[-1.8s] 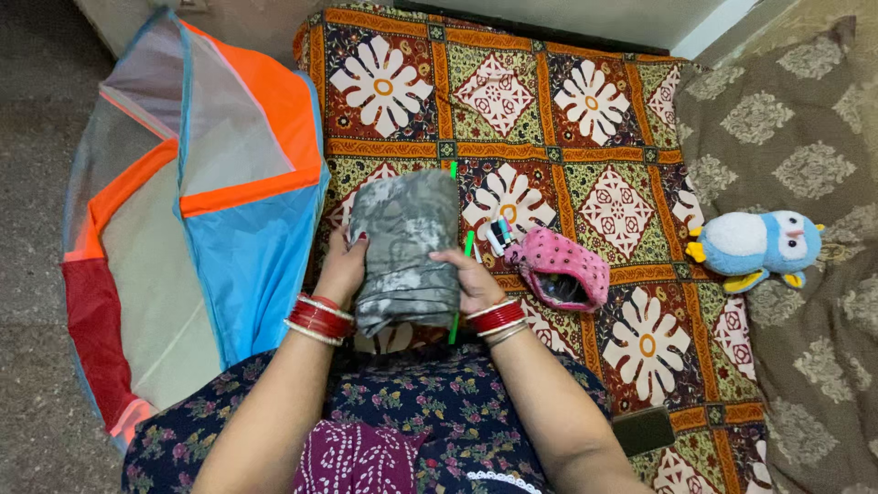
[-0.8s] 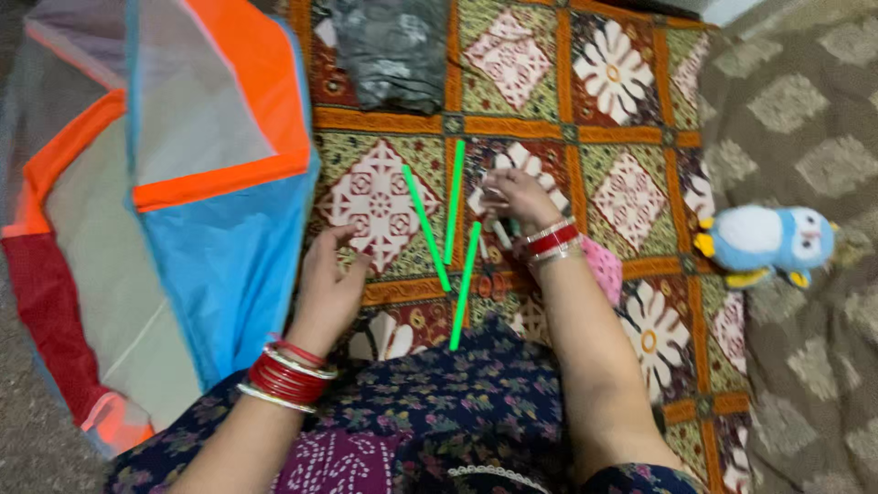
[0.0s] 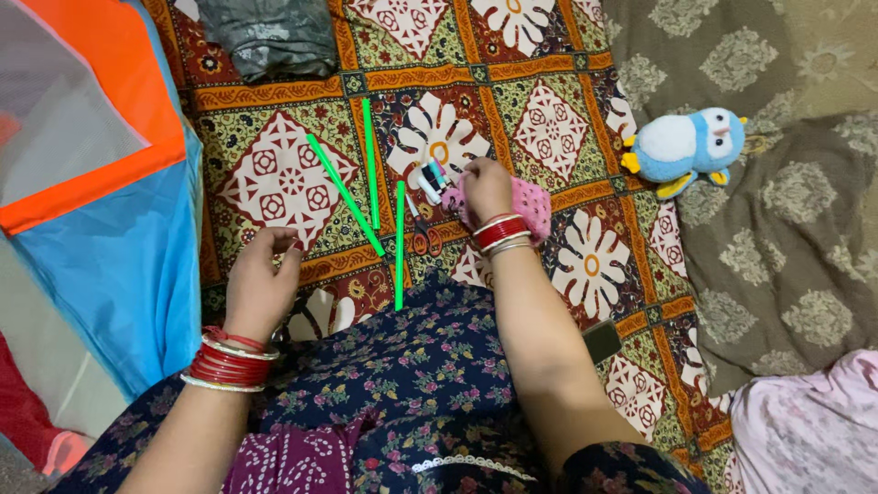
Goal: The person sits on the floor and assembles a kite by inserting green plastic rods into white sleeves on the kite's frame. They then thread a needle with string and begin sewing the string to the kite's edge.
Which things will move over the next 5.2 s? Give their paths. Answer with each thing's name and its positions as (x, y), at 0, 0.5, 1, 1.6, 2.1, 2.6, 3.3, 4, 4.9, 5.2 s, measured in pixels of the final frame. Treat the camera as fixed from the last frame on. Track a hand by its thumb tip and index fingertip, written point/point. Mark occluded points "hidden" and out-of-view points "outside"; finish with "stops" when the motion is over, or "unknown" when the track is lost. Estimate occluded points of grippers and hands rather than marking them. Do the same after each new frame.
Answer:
white thread spool: (428, 189) (428, 189) (428, 189) (416, 191) (372, 189) (323, 231) (291, 248) (275, 242) (281, 240) (249, 229)
left hand: (297, 249)/(290, 235) (294, 250)/(289, 236) (271, 241)/(267, 237) (211, 222)/(210, 220) (266, 234)/(267, 226) (330, 260)/(320, 252) (308, 254)/(315, 234) (298, 247)/(287, 230) (303, 245)/(291, 228) (270, 232)/(260, 217)
right hand: (470, 174)/(470, 169) (444, 175)/(446, 160) (453, 180)/(452, 177) (431, 204)/(434, 190) (387, 200)/(379, 194) (348, 241)/(336, 217) (334, 240)/(324, 233) (320, 247)/(332, 233) (321, 247)/(332, 226) (323, 241)/(332, 225)

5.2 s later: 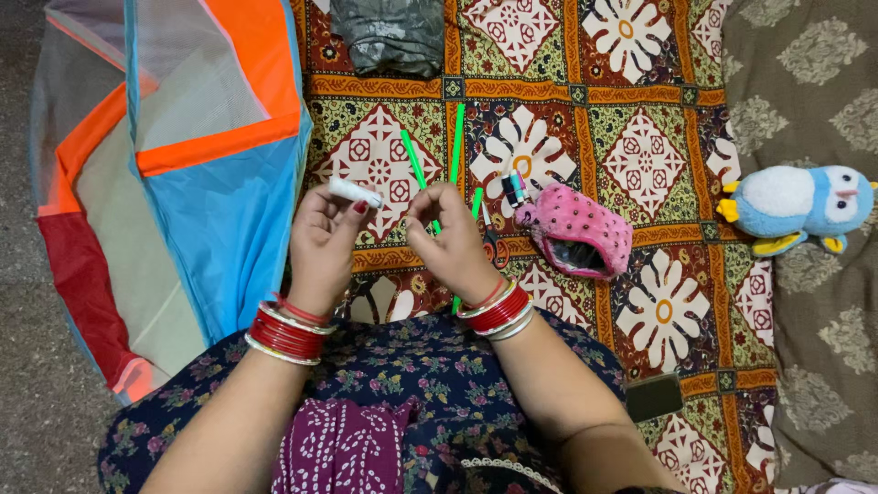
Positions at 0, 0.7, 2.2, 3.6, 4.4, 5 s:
white thread spool: (355, 193) (386, 211) (375, 201) (374, 198) (414, 207) (410, 215)
left hand: (362, 204)/(355, 189) (388, 225)/(382, 208) (376, 218)/(375, 187) (369, 215)/(373, 189) (386, 228)/(386, 218) (380, 235)/(374, 225)
right hand: (407, 221)/(418, 208) (405, 225)/(418, 214) (399, 226)/(402, 214) (411, 216)/(410, 198) (419, 215)/(426, 178) (416, 218)/(418, 186)

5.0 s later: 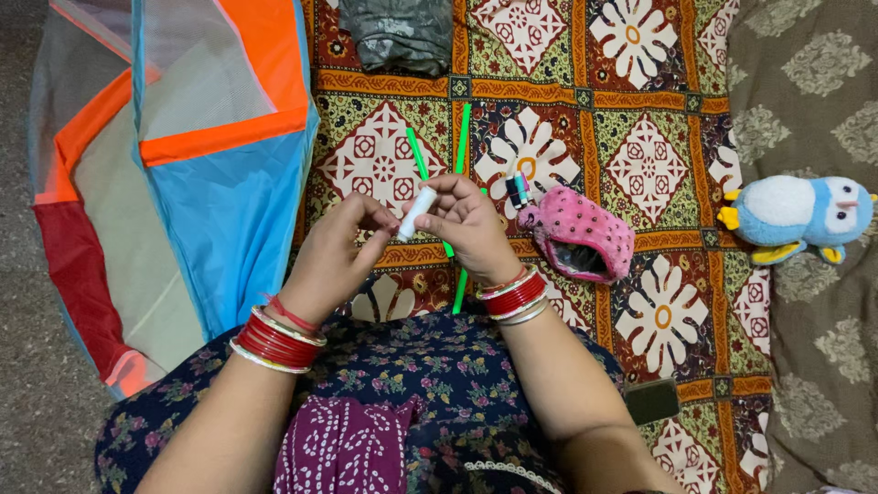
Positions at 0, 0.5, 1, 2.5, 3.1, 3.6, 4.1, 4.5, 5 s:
white thread spool: (416, 214) (399, 200) (400, 201) (362, 193) (363, 196) (368, 196) (374, 198) (379, 203) (372, 206)
green plastic rod: (427, 181) (427, 181) (427, 181) (446, 243) (454, 244) (466, 244) (471, 249) (473, 250) (443, 223)
left hand: (386, 233)/(380, 223) (392, 228)/(385, 201) (383, 217)/(383, 204) (357, 200)/(361, 179) (362, 200)/(361, 184) (371, 206)/(370, 188) (375, 214)/(377, 196) (378, 218)/(383, 201) (360, 205)/(379, 191)
right hand: (422, 217)/(424, 186) (404, 202)/(413, 186) (414, 210)/(418, 193) (430, 240)/(420, 209) (431, 241)/(421, 211) (435, 238)/(422, 212) (436, 240)/(423, 218) (438, 243)/(425, 221) (430, 220)/(427, 198)

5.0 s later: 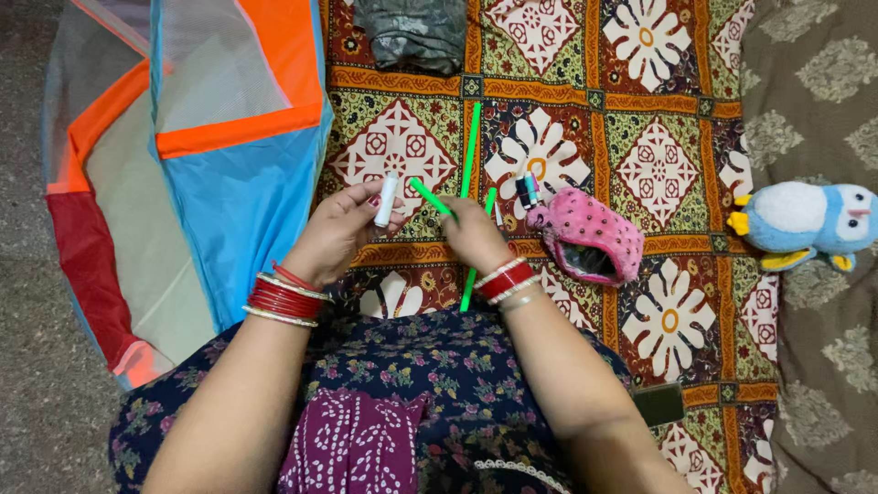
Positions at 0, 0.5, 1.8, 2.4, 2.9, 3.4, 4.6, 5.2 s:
white thread spool: (387, 200) (392, 222) (394, 221) (396, 220) (389, 208) (408, 206) (391, 207) (389, 209)
green plastic rod: (456, 220) (434, 237) stops
left hand: (375, 199)/(394, 186) (377, 209)/(395, 210) (389, 225)/(389, 205) (383, 219)/(386, 203) (376, 208)/(377, 195) (391, 217)/(389, 196) (380, 209)/(375, 190) (372, 205)/(372, 189)
right hand: (441, 217)/(438, 195) (421, 222)/(422, 212) (420, 233)/(430, 216) (422, 234)/(434, 218) (438, 216)/(445, 204) (429, 220)/(434, 195) (411, 225)/(421, 216) (413, 224)/(420, 219)

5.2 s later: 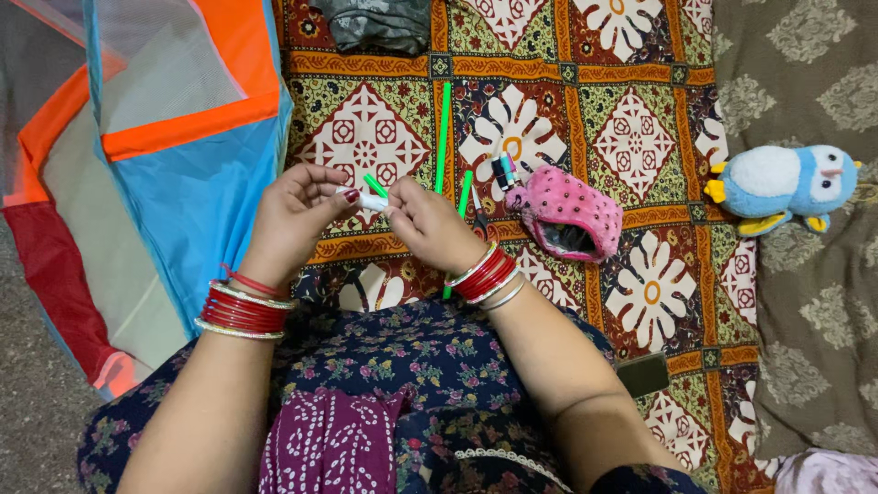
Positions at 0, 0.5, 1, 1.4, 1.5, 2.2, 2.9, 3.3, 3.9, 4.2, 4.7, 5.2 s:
white thread spool: (364, 200) (355, 185) (367, 198) (347, 187) (351, 188) (383, 201) (373, 202) (378, 200) (437, 171) (414, 197) (424, 231) (491, 172)
left hand: (346, 197)/(344, 180) (338, 187)/(327, 170) (350, 198)/(342, 182) (326, 185)/(320, 168) (330, 186)/(325, 172) (363, 202)/(355, 175) (358, 207)/(347, 186) (341, 200)/(329, 176) (355, 299)/(349, 295) (359, 245)/(346, 244) (358, 210)/(365, 208) (368, 210)/(387, 193)
right hand: (390, 214)/(397, 208) (407, 196)/(418, 182) (397, 211)/(405, 198) (403, 200)/(412, 188) (400, 200)/(406, 180) (386, 211)/(376, 189) (384, 207)/(376, 191) (379, 209)/(376, 189) (440, 178)/(436, 161) (416, 209)/(411, 185) (420, 239)/(417, 215) (489, 180)/(488, 154)

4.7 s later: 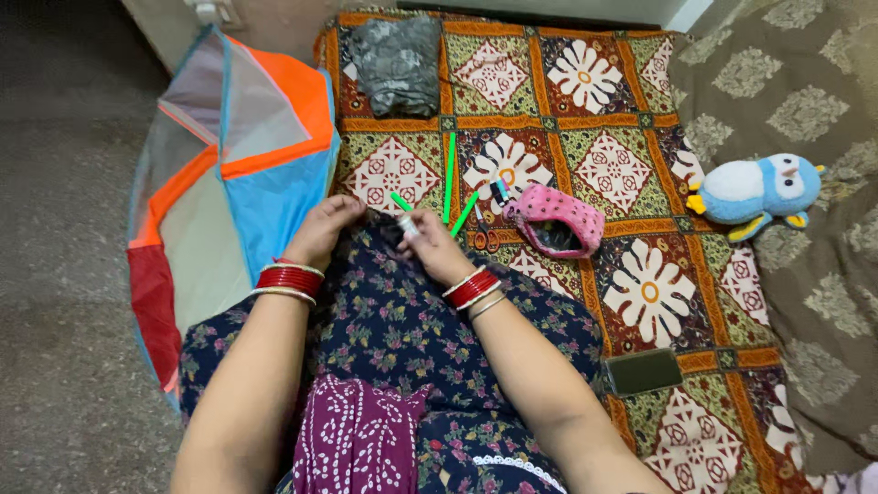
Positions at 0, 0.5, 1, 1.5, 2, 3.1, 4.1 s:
white thread spool: (409, 228) (451, 175) (404, 186) (398, 193) (391, 198) (399, 208) (371, 212)
left hand: (359, 207)/(364, 208) (365, 206)/(381, 200) (371, 193)/(382, 189) (369, 206)/(361, 191) (370, 211)/(361, 197) (376, 214)/(361, 198) (382, 218)/(384, 210)
right hand: (406, 233)/(404, 216) (450, 180)/(449, 164) (400, 187)/(400, 178) (392, 197)/(395, 186) (385, 198)/(390, 190) (392, 210)/(389, 197) (397, 202)/(396, 204)

